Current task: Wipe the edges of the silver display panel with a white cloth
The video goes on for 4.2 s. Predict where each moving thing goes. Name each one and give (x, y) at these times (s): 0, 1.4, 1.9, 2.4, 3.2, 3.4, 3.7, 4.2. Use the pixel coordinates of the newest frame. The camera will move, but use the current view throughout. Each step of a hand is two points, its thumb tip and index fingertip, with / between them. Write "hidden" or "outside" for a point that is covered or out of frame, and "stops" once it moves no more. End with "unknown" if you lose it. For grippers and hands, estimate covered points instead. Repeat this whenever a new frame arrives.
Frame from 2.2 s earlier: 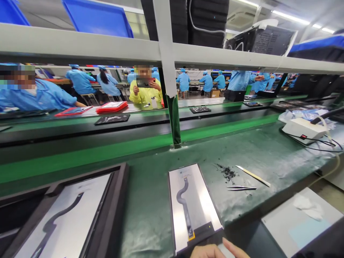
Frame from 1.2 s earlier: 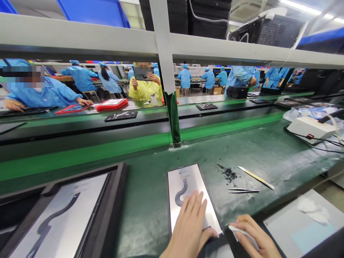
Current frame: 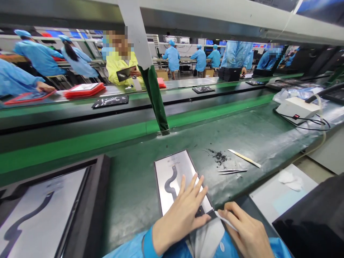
folded white cloth: (226, 221) (221, 216) (220, 211) stops

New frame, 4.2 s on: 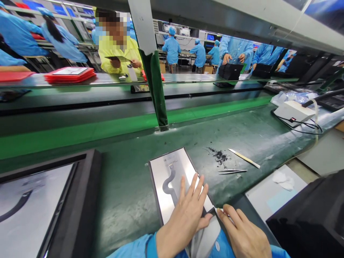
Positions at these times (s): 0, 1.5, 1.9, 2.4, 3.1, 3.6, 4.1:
folded white cloth: (220, 211) (219, 209) (219, 209) (220, 209) (219, 208) (220, 208) (230, 213)
right hand: (228, 218)/(218, 209) (228, 218)/(218, 209) (228, 219)/(218, 209) (229, 219)/(218, 209) (228, 219)/(218, 208) (229, 218)/(218, 208) (231, 210)/(221, 207)

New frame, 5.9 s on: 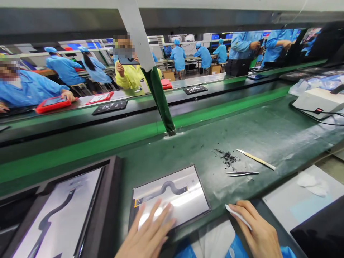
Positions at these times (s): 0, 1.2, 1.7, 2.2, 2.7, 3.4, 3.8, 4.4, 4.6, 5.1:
silver display panel with black ribbon cable: (169, 201) (165, 201) (164, 201) (165, 203) (170, 205) stops
folded white cloth: (238, 216) (233, 216) (230, 215) (229, 214) (231, 217) (221, 207) (218, 202) stops
left hand: (167, 236)/(182, 221) (173, 232)/(196, 227) (186, 232)/(192, 228) (186, 232)/(194, 229) (189, 213)/(199, 200) (206, 202)/(207, 192) (208, 203)/(207, 192) stops
right hand: (238, 215)/(229, 210) (233, 215)/(224, 208) (231, 213)/(221, 208) (228, 214)/(220, 207) (230, 216)/(223, 210) (227, 208)/(217, 201) stops

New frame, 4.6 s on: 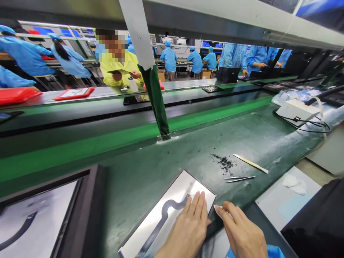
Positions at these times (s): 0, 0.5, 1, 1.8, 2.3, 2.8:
silver display panel with black ribbon cable: (169, 221) (169, 221) (169, 221) (168, 220) (170, 217) (172, 206)
folded white cloth: (218, 211) (218, 208) (218, 207) (218, 208) (236, 206) (228, 218)
left hand: (208, 213)/(207, 200) (208, 213)/(207, 200) (208, 213)/(206, 200) (209, 213)/(206, 200) (204, 215)/(206, 203) (194, 228)/(211, 217)
right hand: (227, 217)/(216, 207) (229, 215)/(217, 206) (227, 215)/(217, 206) (227, 215)/(217, 206) (237, 205)/(227, 199) (232, 211)/(220, 214)

